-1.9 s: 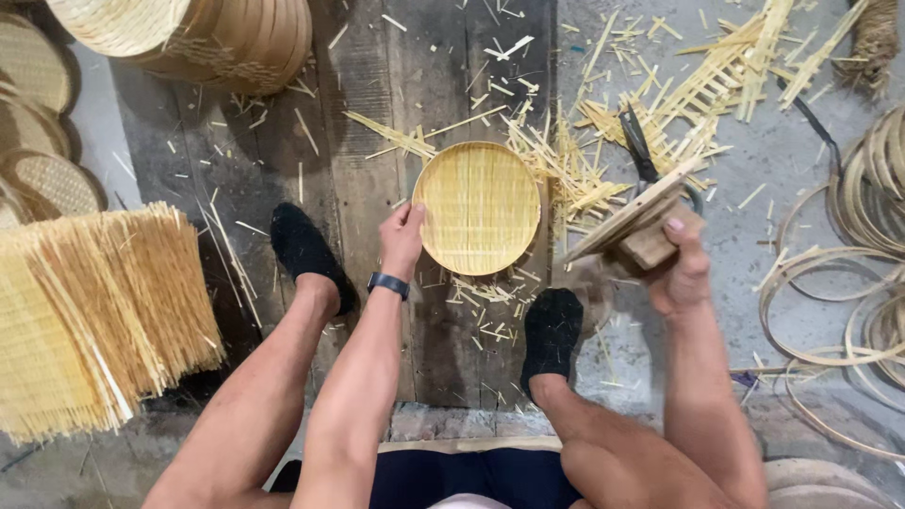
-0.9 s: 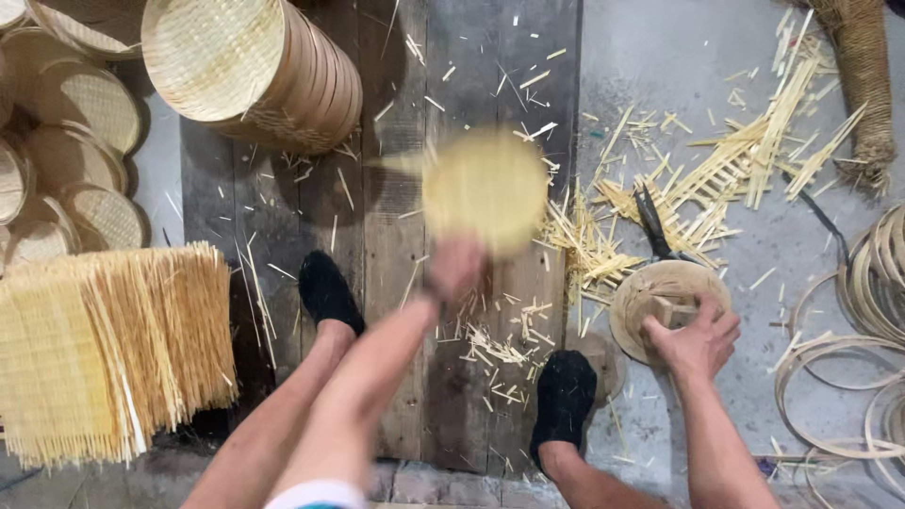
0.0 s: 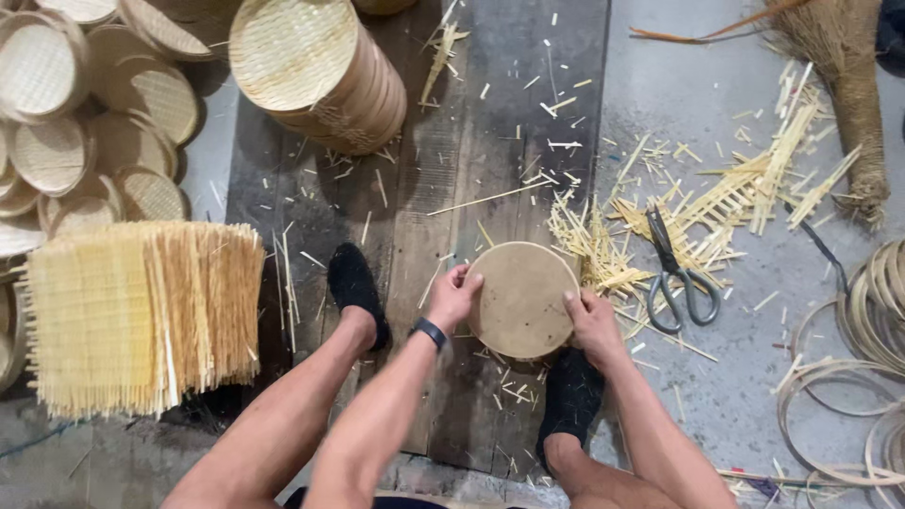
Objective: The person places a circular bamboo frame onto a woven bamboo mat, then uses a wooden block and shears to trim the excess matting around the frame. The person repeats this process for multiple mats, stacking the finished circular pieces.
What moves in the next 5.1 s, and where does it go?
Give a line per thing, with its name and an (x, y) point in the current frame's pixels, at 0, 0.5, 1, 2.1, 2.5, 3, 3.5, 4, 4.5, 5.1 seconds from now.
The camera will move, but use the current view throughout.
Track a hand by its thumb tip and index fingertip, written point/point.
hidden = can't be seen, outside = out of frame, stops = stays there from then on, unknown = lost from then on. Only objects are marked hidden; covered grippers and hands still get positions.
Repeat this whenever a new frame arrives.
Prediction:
round wooden block with handle: (522, 300) (510, 297) (500, 305) (504, 304) (469, 310) hidden hidden hidden hidden hidden
woven bamboo mat: (92, 322) (99, 312) (112, 308) (55, 262) (372, 188) (535, 290) (531, 292) (522, 286) (512, 287) (535, 290)
thin bamboo hoop: (846, 424) (846, 424) (846, 424) (846, 424) (846, 424) (846, 424) (846, 424) (846, 424) (877, 461) outside
left hand: (482, 275)/(479, 267) (189, 290)/(155, 278) (158, 308)/(151, 317) (15, 283)/(24, 285) (352, 300)/(357, 273) (484, 315)/(465, 281) (476, 296)/(469, 291) (470, 298)/(465, 291) (460, 293)/(433, 272) (456, 269)/(460, 253)
right hand: (568, 292)/(561, 295) (583, 307)/(568, 316) (596, 314)/(585, 316) (600, 315)/(591, 317) (614, 303)/(588, 302) (583, 314)/(589, 303) (582, 313)/(592, 303) (593, 314)/(608, 304) (774, 432)/(776, 432) (720, 420)/(708, 414)

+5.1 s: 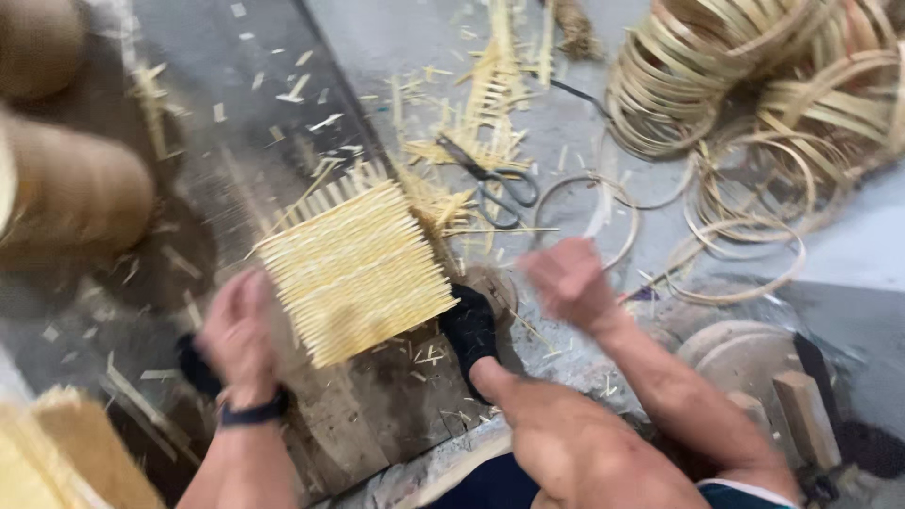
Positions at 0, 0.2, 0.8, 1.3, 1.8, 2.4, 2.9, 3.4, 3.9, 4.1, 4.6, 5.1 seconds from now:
woven bamboo mat: (356, 269) (356, 269) (356, 269) (356, 269) (356, 269) (356, 269) (356, 269) (356, 269) (356, 269) (356, 269) (356, 269) (355, 241)
thin bamboo hoop: (601, 212) (411, 287) (422, 351) (397, 298) (367, 259) (327, 229) (376, 246) (377, 243) stops
left hand: (252, 285)/(250, 269) (295, 248)/(321, 232) (316, 266)/(373, 290) (274, 269)/(310, 280) (241, 267)/(265, 288) (209, 267)/(232, 279) (316, 274)/(311, 275) (325, 275)/(318, 274) (327, 278)/(319, 276) (329, 278)/(319, 276) (329, 280)/(321, 280) (339, 201)/(337, 201)
right hand: (537, 265)/(526, 266) (462, 353)/(433, 334) (348, 319)/(328, 302) (383, 203)/(371, 188) (357, 176)/(368, 212) (385, 205)/(384, 194) (419, 219)/(419, 202) (423, 217)/(424, 205) (422, 215)/(425, 206) (422, 215)/(426, 204) (423, 218)/(426, 210) (379, 318)/(349, 266)

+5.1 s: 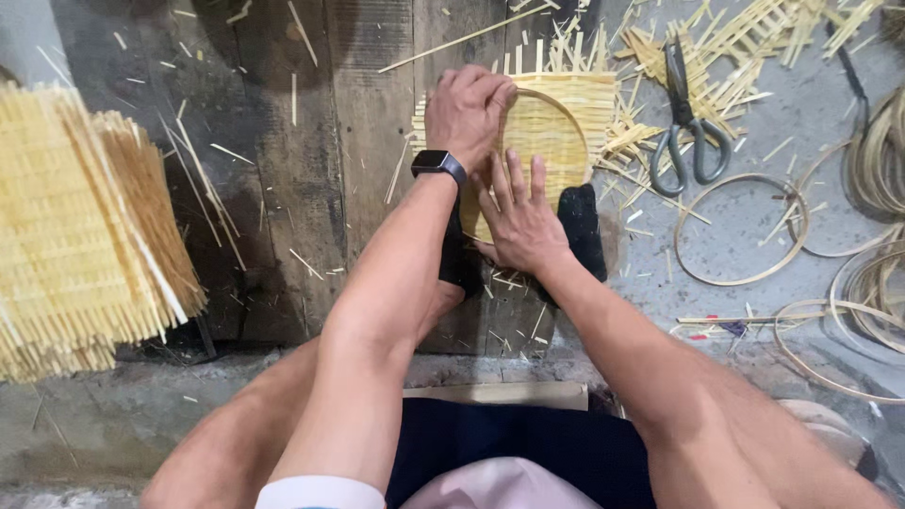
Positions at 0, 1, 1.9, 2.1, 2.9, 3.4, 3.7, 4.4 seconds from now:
woven bamboo mat: (520, 158) (516, 156) (509, 176) (499, 183) (502, 188) (492, 195) (494, 179) (514, 156)
thin bamboo hoop: (520, 165) (516, 159) (509, 177) (499, 184) (505, 185) (492, 191) (494, 179) (516, 152)
left hand: (512, 91)/(504, 87) (503, 86)/(500, 88) (514, 96)/(493, 105) (509, 102)/(482, 113) (453, 137)/(433, 127) (441, 144)/(440, 156) (435, 150)/(427, 166) (445, 186)/(446, 174)
right hand: (473, 244)/(477, 173) (470, 220)/(470, 170) (546, 96)/(540, 117) (559, 125)/(552, 146) (472, 109)/(497, 116) (459, 110)/(496, 124) (539, 115)/(561, 132) (588, 147)/(590, 145)

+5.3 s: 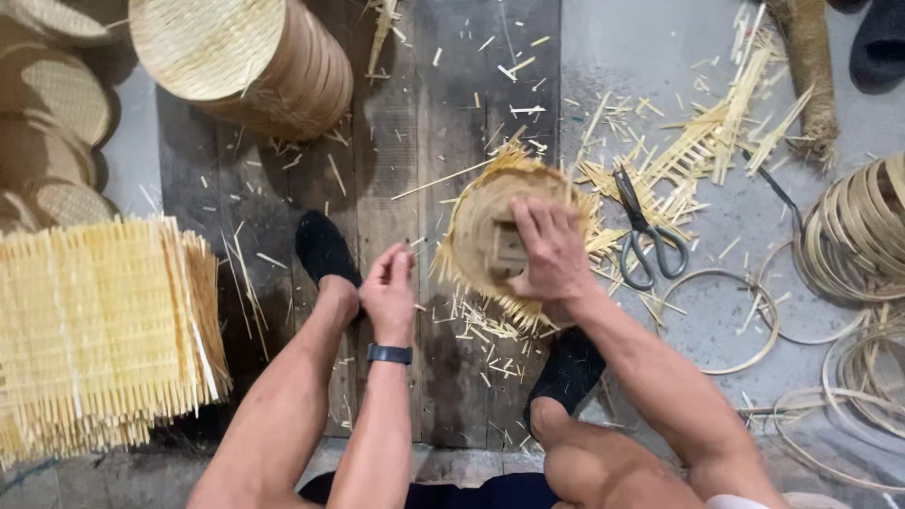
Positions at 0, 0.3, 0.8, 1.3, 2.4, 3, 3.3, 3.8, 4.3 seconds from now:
round wooden block with handle: (515, 233) (513, 248) (521, 257) (503, 259) (511, 262) (516, 259) (516, 260) (517, 267) (517, 271)
woven bamboo mat: (512, 238) (512, 252) (520, 260) (502, 259) (510, 263) (516, 262) (516, 262) (514, 269) (513, 272)
thin bamboo hoop: (515, 235) (513, 250) (521, 259) (503, 259) (511, 259) (516, 259) (516, 260) (517, 267) (516, 271)
large metal shears: (641, 226) (641, 226) (641, 226) (638, 237) (598, 308) (587, 254) (599, 257) stops
left hand: (401, 256)/(403, 248) (402, 253)/(401, 242) (508, 281)/(499, 233) (532, 285)/(494, 224) (550, 259)/(475, 242) (552, 262)/(478, 243) (553, 266)/(482, 244) (548, 282)/(491, 234) (540, 301)/(505, 236)
right hand: (504, 274)/(519, 207) (504, 273)/(520, 209) (572, 238)/(589, 211) (632, 281)/(634, 269) (589, 327)/(617, 310) (587, 272)/(616, 266) (606, 268)/(626, 263) (607, 267)/(632, 250) (621, 262)/(629, 247)

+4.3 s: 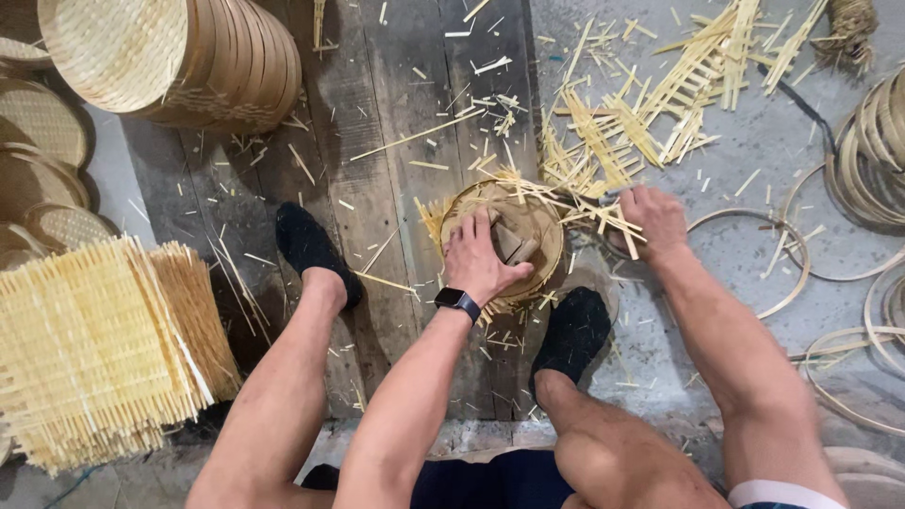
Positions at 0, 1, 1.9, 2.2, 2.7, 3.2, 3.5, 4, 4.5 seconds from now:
round wooden block with handle: (502, 240) (493, 239) (494, 242) (493, 243) (490, 241) stops
thin bamboo hoop: (502, 240) (493, 239) (494, 242) (493, 243) (490, 241) stops
large metal shears: (594, 206) (581, 205) (571, 205) (550, 201) (555, 202) (557, 206) (565, 206) (563, 201) (572, 208)
left hand: (527, 270)/(481, 205) (523, 258)/(461, 209) (495, 270)/(500, 206) (489, 274)/(503, 208) (526, 262)/(492, 221) (506, 270)/(450, 218) (502, 274)/(461, 212) (509, 267)/(463, 212) (505, 275)/(483, 206)
right hand: (618, 215)/(626, 197) (597, 217)/(614, 200) (605, 215)/(616, 205) (579, 207)/(591, 193) (569, 225)/(595, 187) (578, 219)/(599, 196) (595, 213)/(601, 200) (594, 208)/(605, 198) (600, 211)/(610, 203)

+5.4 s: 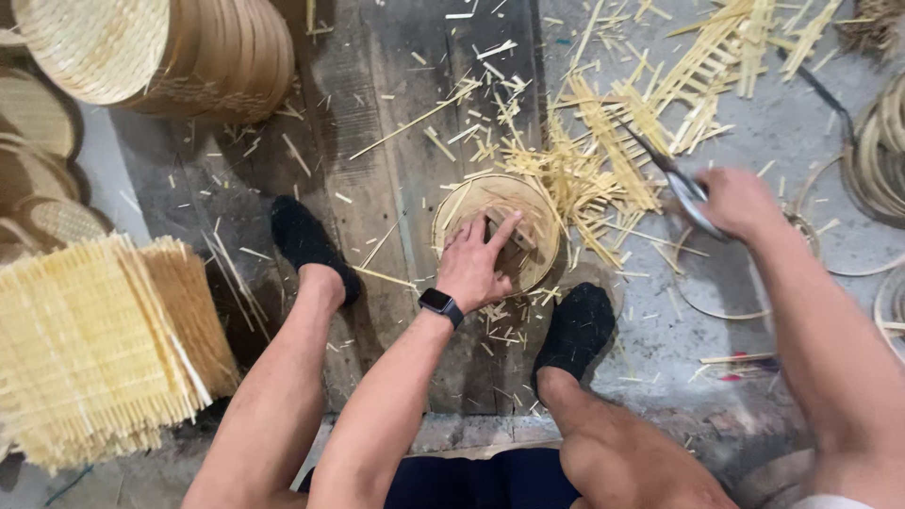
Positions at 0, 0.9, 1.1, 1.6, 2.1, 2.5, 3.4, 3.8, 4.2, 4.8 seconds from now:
round wooden block with handle: (496, 233) (503, 236) (516, 248) (518, 247) (508, 247) (516, 232) (510, 218) (518, 217) (536, 226) (542, 226)
woven bamboo mat: (496, 233) (503, 236) (516, 248) (518, 247) (508, 244) (516, 235) (510, 218) (498, 201) (523, 208) (531, 212)
thin bamboo hoop: (496, 233) (504, 235) (516, 246) (518, 246) (508, 244) (516, 235) (510, 218) (507, 203) (528, 210) (534, 215)
large metal shears: (670, 170) (659, 156) stops
pile of bamboo offcuts: (643, 127) (756, 45) stops
left hand: (500, 279)/(518, 210) (496, 179)/(490, 163) (525, 188)/(525, 186) (518, 179)/(506, 165) (453, 228)/(446, 223) (447, 237)/(453, 238) (492, 270)/(496, 276) (473, 260)/(462, 251) (497, 246)/(491, 221) (498, 244)/(497, 221)
right hand: (670, 208)/(697, 199) (633, 203)/(657, 187) (562, 235)/(566, 232) (579, 227)/(580, 230) (562, 245)/(561, 245) (577, 251)/(567, 247) (548, 258)/(548, 255) (541, 244)/(566, 210) (559, 240)/(539, 232) (565, 242)/(545, 232)

